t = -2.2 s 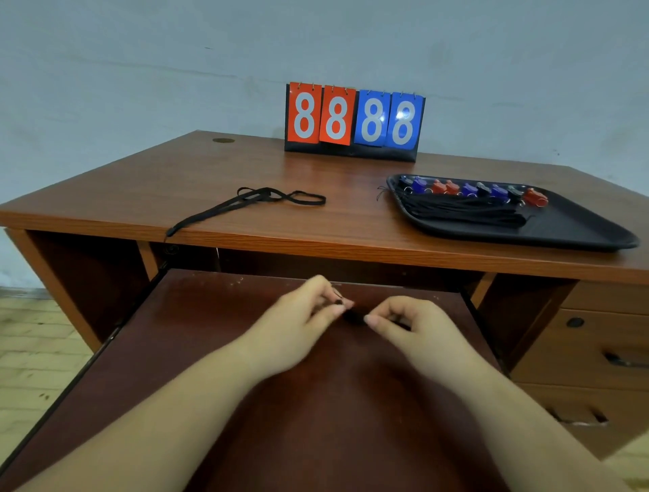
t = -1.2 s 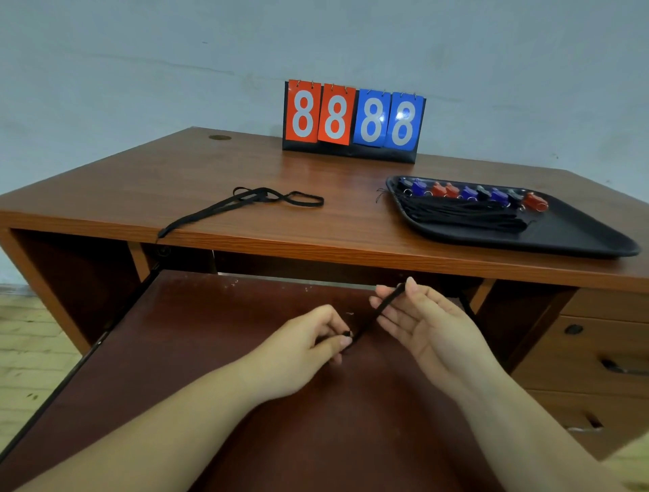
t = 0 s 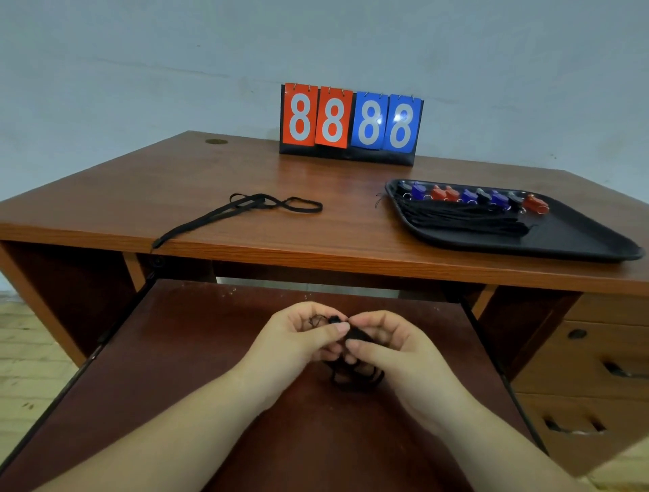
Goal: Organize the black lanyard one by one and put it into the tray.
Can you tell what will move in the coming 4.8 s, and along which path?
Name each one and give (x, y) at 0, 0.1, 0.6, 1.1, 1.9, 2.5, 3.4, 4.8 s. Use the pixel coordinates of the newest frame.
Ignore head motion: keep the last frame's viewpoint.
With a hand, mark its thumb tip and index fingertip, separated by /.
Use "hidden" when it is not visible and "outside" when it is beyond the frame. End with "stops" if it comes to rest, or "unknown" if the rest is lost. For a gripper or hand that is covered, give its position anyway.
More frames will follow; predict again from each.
black lanyard: (355, 367) (352, 369) (336, 294) (425, 230) (462, 228) hidden hidden hidden
black lanyard: (241, 205) (241, 205) (241, 205) (241, 205) (241, 205) (243, 205) (353, 353) (430, 372)
left hand: (348, 328)/(350, 320) (342, 323)/(345, 316) (277, 272)/(280, 266) (360, 227)/(360, 220) (421, 212)/(411, 206) (233, 202)/(221, 190) (319, 283)/(311, 294) (324, 319)/(322, 286)
right hand: (346, 346)/(346, 323) (348, 340)/(345, 322) (395, 308)/(385, 300) (499, 232)/(495, 220) (515, 227)/(517, 223) (318, 223)/(317, 214) (375, 257)/(380, 269) (334, 325)/(328, 346)

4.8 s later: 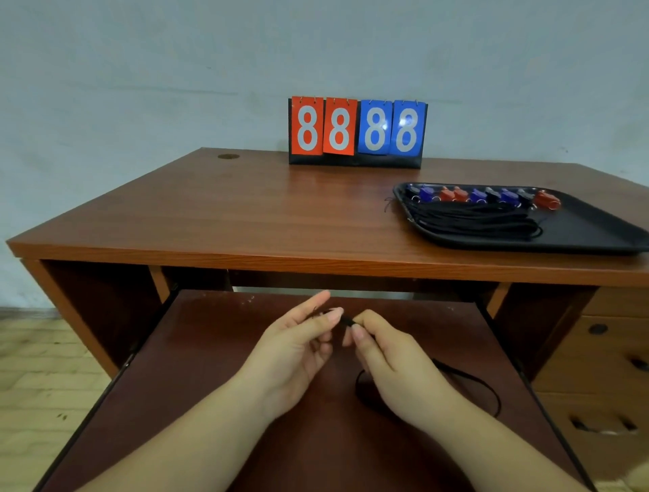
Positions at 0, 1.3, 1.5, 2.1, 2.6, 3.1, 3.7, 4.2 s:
black lanyard: (446, 369) (336, 338) (344, 339) (338, 323) (371, 322) (365, 361) (345, 371) (358, 371)
left hand: (340, 320)/(337, 289) (284, 296)/(285, 319) (320, 302)/(328, 318) (296, 290)/(300, 310) (348, 331)/(347, 349) (350, 322)/(362, 312) (354, 323)/(362, 304) (360, 328)/(367, 318)
right hand: (350, 326)/(345, 346) (396, 331)/(398, 351) (364, 337)/(367, 358) (379, 320)/(388, 349) (403, 289)/(387, 293) (373, 317)/(368, 306) (358, 327)/(349, 324) (357, 329)/(337, 328)

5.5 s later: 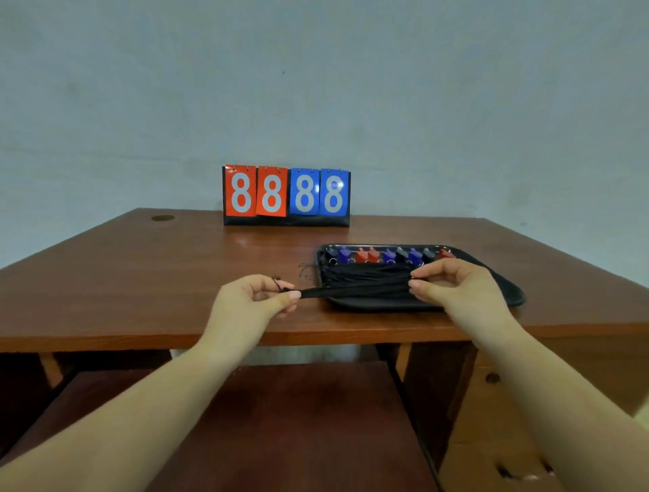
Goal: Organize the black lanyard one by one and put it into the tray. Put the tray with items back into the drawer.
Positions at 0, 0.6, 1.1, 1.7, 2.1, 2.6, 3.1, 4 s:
black lanyard: (353, 290) (380, 293) hidden hidden hidden hidden hidden hidden
black plastic tray: (414, 277) (414, 277) (414, 277) (415, 279) (379, 290) (279, 345) (238, 480) outside
left hand: (295, 294)/(293, 292) (334, 287)/(329, 292) (331, 260)/(316, 274) (323, 269)/(318, 273) (276, 282)/(273, 284) (115, 336)/(116, 342) (18, 470)/(28, 460) outside
right hand: (411, 282)/(410, 273) (419, 291)/(422, 290) (439, 274)/(443, 275) (493, 272)/(486, 271) (472, 287)/(461, 280) (423, 331)/(407, 312) (431, 444)/(405, 414) (385, 469)/(394, 422)

